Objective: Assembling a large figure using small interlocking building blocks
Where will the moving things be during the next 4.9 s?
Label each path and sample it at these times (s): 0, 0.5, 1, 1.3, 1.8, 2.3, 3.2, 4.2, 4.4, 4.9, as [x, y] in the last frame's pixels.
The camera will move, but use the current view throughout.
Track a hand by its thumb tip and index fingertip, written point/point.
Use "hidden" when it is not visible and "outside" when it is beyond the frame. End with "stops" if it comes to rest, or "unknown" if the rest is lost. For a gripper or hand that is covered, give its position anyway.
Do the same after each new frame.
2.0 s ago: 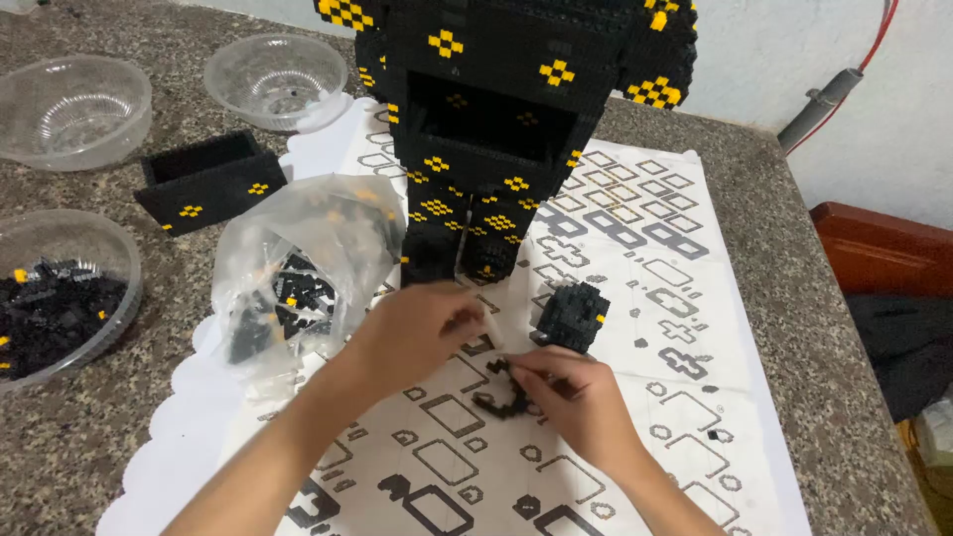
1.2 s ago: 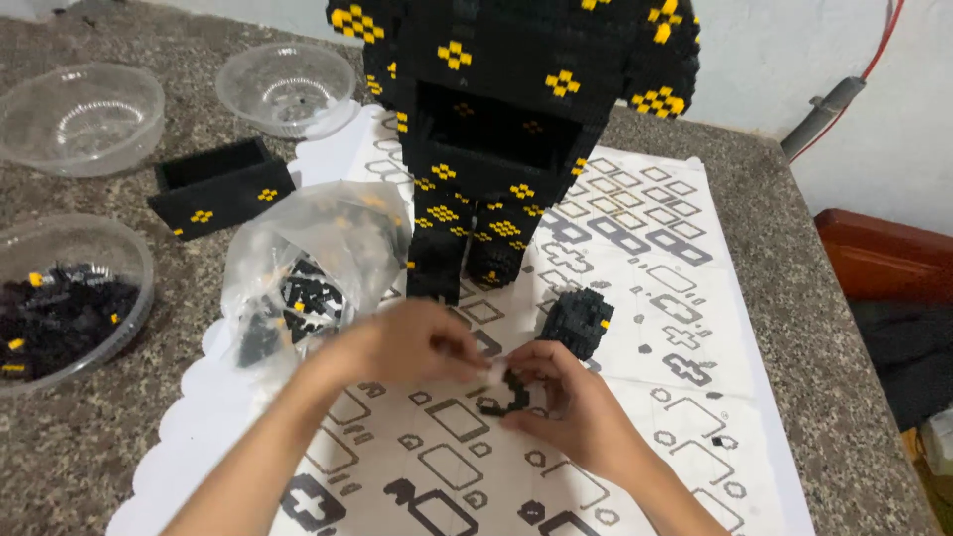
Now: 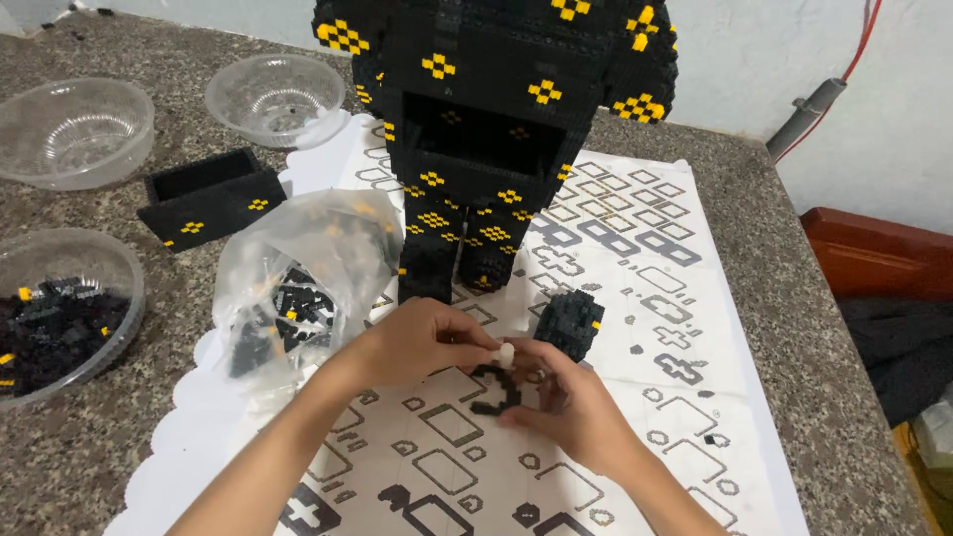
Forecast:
white plastic mini hammer tool: [505, 354] [494, 365] [493, 363] [475, 361] [478, 373] [484, 348] [487, 355] [457, 350] stops
clear plastic bag of blocks: [305, 289] [305, 289] [305, 289] [305, 289] [305, 289] [305, 289] [305, 289] [305, 289] [305, 289] [294, 261]
left hand: [491, 355]/[496, 359] [481, 362]/[484, 366] [478, 364]/[483, 369] [466, 361]/[461, 366] [463, 374]/[469, 373] [470, 348]/[475, 344] [470, 363]/[479, 351] [332, 358]/[316, 378] [293, 293]/[337, 297] [353, 268]/[381, 252]

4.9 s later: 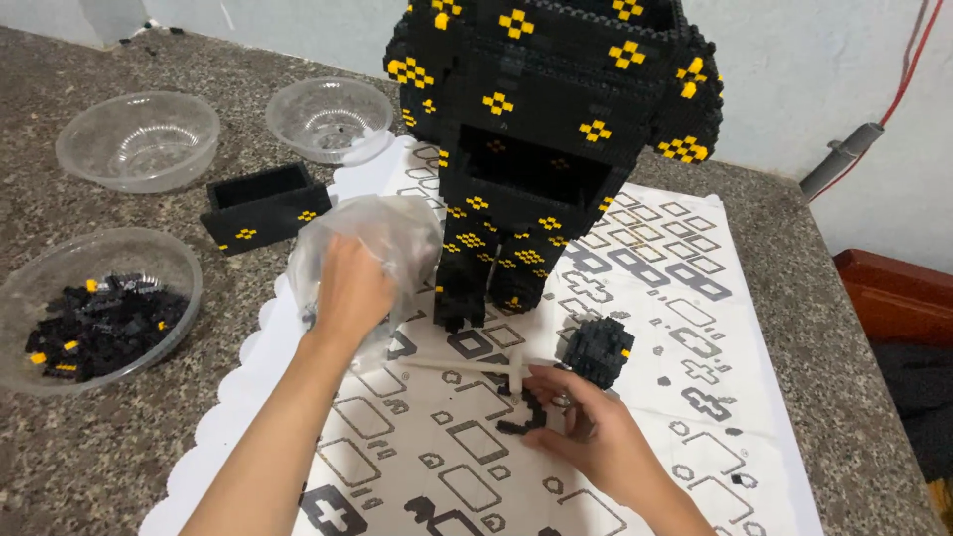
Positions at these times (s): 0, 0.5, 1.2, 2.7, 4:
clear plastic bag of blocks: [365, 275] [365, 279] [363, 280] [363, 281] [346, 289]
left hand: [395, 282]/[422, 269] [398, 295]/[427, 268] [407, 308]/[433, 262] [415, 279]/[443, 262] [290, 350]/[306, 338]

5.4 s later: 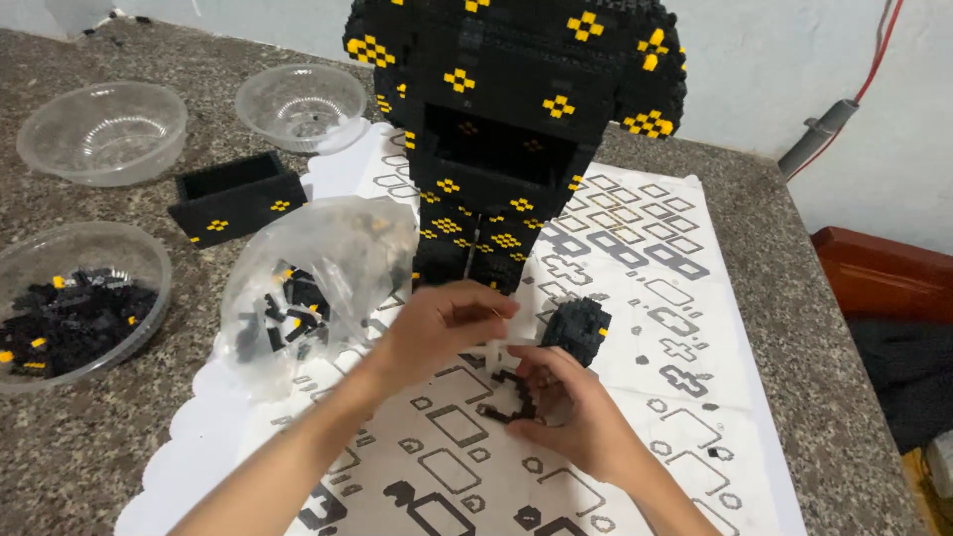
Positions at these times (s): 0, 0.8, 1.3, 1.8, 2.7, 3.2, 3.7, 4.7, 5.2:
C-shaped black block assembly: [515, 399] [536, 361] [555, 365] [553, 360] [552, 348] [553, 347] [553, 349] [560, 355] [553, 358]
tiny yellow brick: hidden hidden hidden [509, 351] [528, 361] [529, 363] [529, 367] [528, 376] [527, 381]
left hand: [507, 326]/[517, 311] [508, 331]/[519, 322] [523, 362]/[531, 361] [522, 363]/[528, 350] [521, 359]/[527, 350] [526, 359]/[531, 349] [521, 360]/[529, 361] [528, 364]/[540, 359] [525, 374]/[535, 366]
right hand: [506, 426]/[506, 354] [532, 384]/[523, 328] [540, 386]/[546, 339] [531, 397]/[533, 337] [538, 379]/[537, 338] [539, 378]/[539, 342] [541, 377]/[541, 348] [548, 381]/[553, 349] [541, 390]/[543, 351]

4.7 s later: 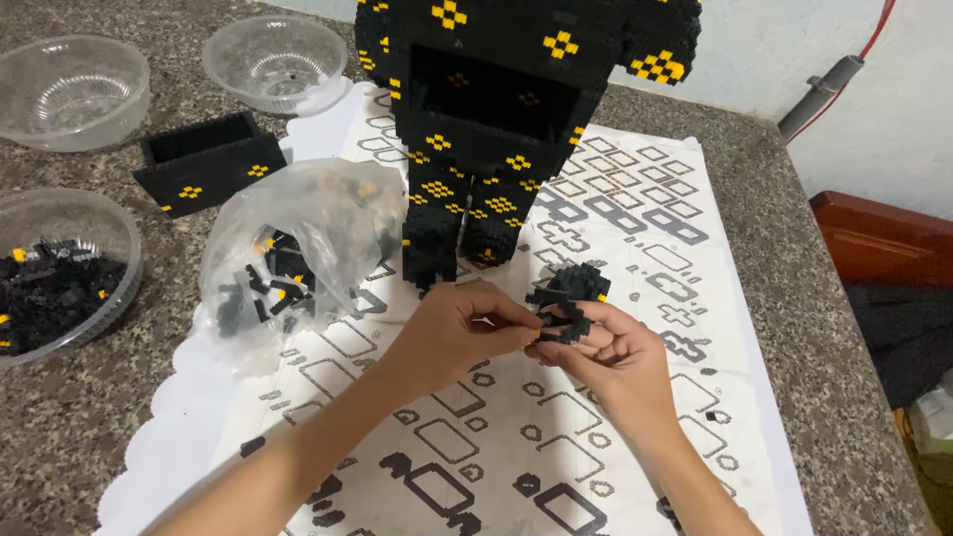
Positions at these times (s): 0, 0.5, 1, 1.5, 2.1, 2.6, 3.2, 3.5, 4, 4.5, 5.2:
white plastic mini hammer tool: hidden hidden hidden hidden hidden hidden hidden [488, 314] [488, 316] [494, 340] [505, 384]
C-shaped black block assembly: [560, 322] [553, 325] [556, 320] [552, 327] [550, 329] [552, 330] [543, 332] [508, 368] stops
tiny yellow brick: [527, 344] [526, 349] [530, 338] [523, 343] [524, 345] [524, 346] [506, 358] [497, 364] [483, 372] [484, 378] hidden
left hand: [527, 332]/[539, 326] [524, 342]/[534, 334] [526, 338]/[531, 333] [523, 344]/[530, 336] [524, 346]/[527, 341] [524, 346]/[497, 329] [514, 345]/[484, 327] [479, 380]/[467, 365] [472, 317]/[475, 300] [497, 336]/[477, 351] [499, 389]/[498, 394]
right hand: [548, 349]/[553, 316] [540, 358]/[542, 319] [544, 350]/[544, 318] [536, 355]/[539, 323] [531, 361]/[536, 323] [532, 363]/[531, 319] [525, 371]/[521, 317] [499, 402]/[502, 330] [511, 386]/[504, 342] [524, 382]/[512, 328] [521, 381]/[512, 329]

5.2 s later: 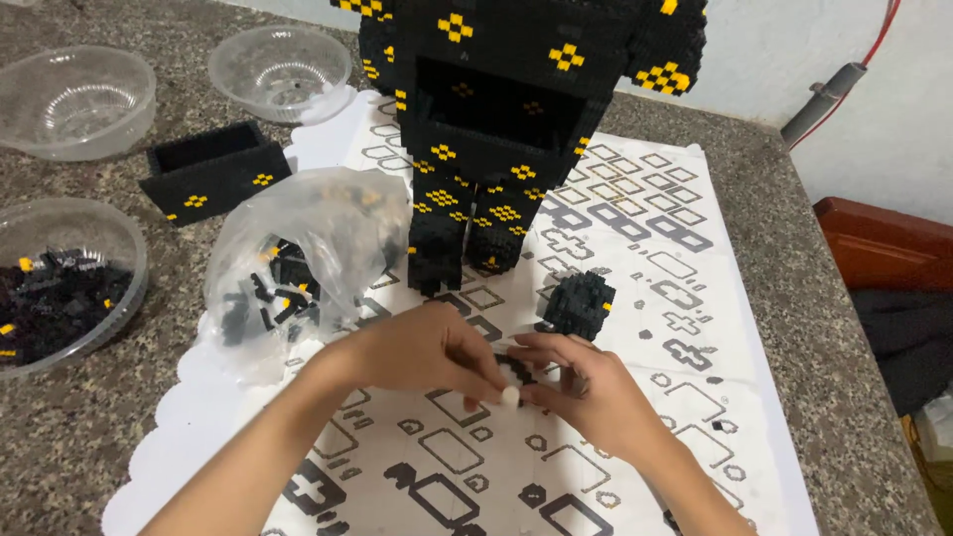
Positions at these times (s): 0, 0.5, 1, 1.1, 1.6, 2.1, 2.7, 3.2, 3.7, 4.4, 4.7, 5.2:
white plastic mini hammer tool: [509, 396] [515, 402] [505, 382] [504, 395] [505, 385] [510, 338] [517, 318] [535, 358] [520, 332] [524, 311] [526, 301] [515, 311]
left hand: [504, 401]/[503, 406] [504, 396]/[516, 405] [493, 376]/[481, 392] [490, 397]/[497, 403] [488, 379]/[485, 388] [498, 338]/[501, 345] [497, 318]/[508, 313] [526, 360]/[526, 365] [494, 334]/[501, 334] [471, 314]/[511, 300] [493, 313]/[504, 306] [495, 352]/[504, 345]
right hand: [525, 391]/[516, 339] [529, 392]/[519, 338] [526, 391]/[517, 345] [518, 394]/[513, 346] [525, 396]/[518, 344] [520, 394]/[514, 341] [512, 411]/[520, 330] [514, 405]/[522, 329] stops

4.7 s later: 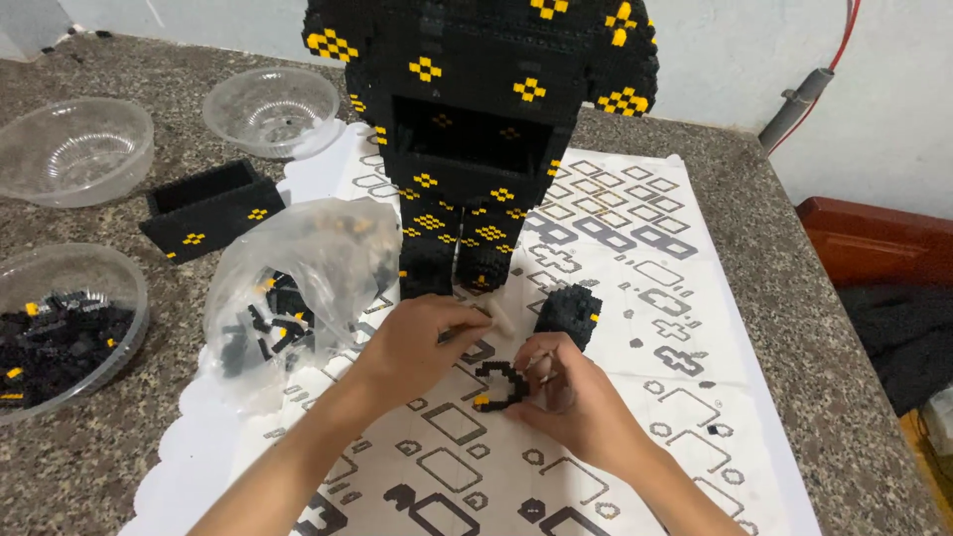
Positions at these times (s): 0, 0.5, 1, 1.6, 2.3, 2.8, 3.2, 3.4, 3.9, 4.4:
C-shaped black block assembly: [503, 387] [504, 385] [504, 376] [502, 387] [501, 387] [503, 387] [502, 387] [503, 386] [510, 369] [522, 374]
left hand: [481, 329]/[492, 322] [486, 367]/[495, 360] [484, 359]/[496, 350] [492, 369]/[495, 362] [271, 312]/[290, 312] [280, 337]/[290, 313] [297, 319]/[292, 310] [296, 321]/[300, 315] [299, 316]/[299, 318] [522, 352]/[531, 350]
right hand: [507, 411]/[519, 361] [510, 412]/[517, 356] [523, 377]/[505, 366] [519, 384]/[502, 377] [521, 379]/[506, 377] [522, 380]/[510, 381] [523, 379]/[508, 379] [523, 378]/[508, 380] [530, 366]/[517, 359] [538, 358]/[531, 365]

